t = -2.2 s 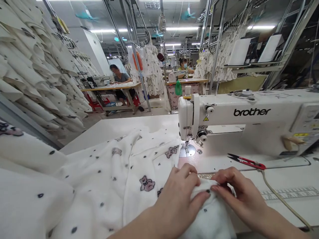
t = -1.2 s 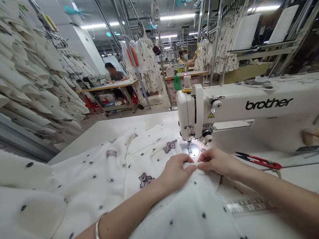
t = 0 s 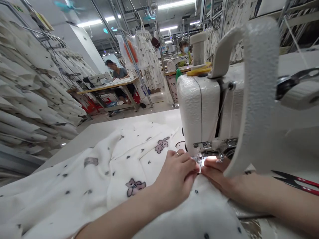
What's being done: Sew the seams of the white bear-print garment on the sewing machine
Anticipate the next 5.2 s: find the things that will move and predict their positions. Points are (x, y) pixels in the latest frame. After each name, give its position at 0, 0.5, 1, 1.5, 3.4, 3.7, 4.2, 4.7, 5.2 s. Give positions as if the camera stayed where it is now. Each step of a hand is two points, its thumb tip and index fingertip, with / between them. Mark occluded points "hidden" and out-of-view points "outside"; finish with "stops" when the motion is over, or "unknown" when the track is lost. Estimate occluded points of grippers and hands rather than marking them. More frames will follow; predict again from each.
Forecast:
white bear-print garment: (125, 183) (113, 186) (116, 173) (119, 171) (117, 176) (114, 177) (116, 174) (116, 173) (113, 180)
left hand: (194, 172)/(198, 175) (193, 200)/(199, 184) (194, 186)/(199, 173) (194, 184)/(198, 173) (207, 200)/(208, 191) (203, 201)/(210, 190) (198, 195)/(205, 180) (195, 187)/(204, 173) (193, 190)/(203, 186)
right hand: (216, 177)/(201, 172) (226, 191)/(205, 180) (227, 181)/(207, 175) (223, 179)/(206, 170) unknown

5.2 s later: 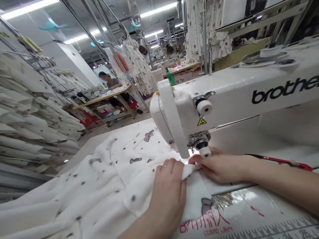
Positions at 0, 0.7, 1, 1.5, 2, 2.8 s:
white bear-print garment: (115, 179) (116, 179) (116, 176) (117, 178) (117, 177) (110, 172)
left hand: (179, 178)/(187, 174) (190, 201)/(195, 196) (191, 190)/(193, 184) (186, 187)/(190, 189) (186, 195)/(193, 193) (181, 165)/(186, 162)
right hand: (205, 167)/(192, 166) (205, 175)/(194, 176) (204, 168)/(199, 171) (204, 190)/(198, 192) (203, 192)/(200, 196) (201, 168)/(190, 166)

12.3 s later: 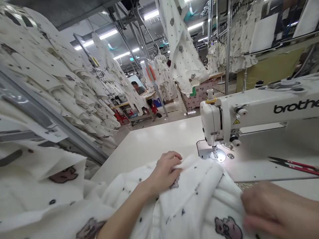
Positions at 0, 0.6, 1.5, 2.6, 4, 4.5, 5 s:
white bear-print garment: (167, 202) (182, 204) (183, 202) (181, 195) (170, 182) (168, 183) (171, 167)
left hand: (180, 169)/(182, 171) (172, 193)/(176, 191) (192, 151)/(191, 154) (199, 158)/(198, 163) (203, 162)/(202, 169) (206, 167)/(206, 171) (208, 159)/(207, 161)

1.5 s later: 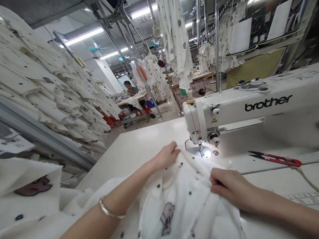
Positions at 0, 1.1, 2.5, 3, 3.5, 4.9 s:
white bear-print garment: (167, 202) (166, 196) (154, 184) (154, 185) (157, 168) (161, 160)
left hand: (178, 151)/(177, 154) (186, 158)/(184, 162) (188, 161)/(188, 169) (192, 166)/(192, 170) (194, 158)/(194, 160) (193, 148)/(193, 148)
right hand: (215, 185)/(217, 187) (222, 173)/(218, 173) (229, 191)/(220, 197) unknown

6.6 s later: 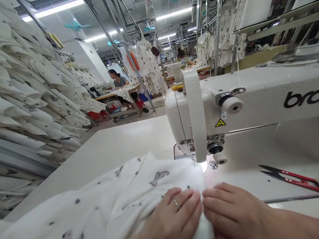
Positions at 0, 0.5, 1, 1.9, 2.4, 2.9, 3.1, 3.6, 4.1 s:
white bear-print garment: (117, 199) (124, 186) (125, 182) (127, 182) (124, 187) (124, 188) (122, 190) (122, 197) (120, 193)
left hand: (195, 217)/(203, 206) (196, 193)/(201, 183) (191, 186)/(199, 173) (209, 206)/(200, 202) (200, 201)/(199, 205) (200, 203)/(199, 207) (196, 200)/(199, 206) (197, 207)/(204, 196) (195, 206)/(205, 196)
right hand: (216, 217)/(206, 218) (210, 197)/(210, 198) (210, 189)/(203, 182) (213, 194)/(212, 202) (219, 202)/(212, 205) (219, 196)/(214, 206) (215, 192)/(217, 206) (212, 190)/(218, 198) (214, 195)/(205, 196)

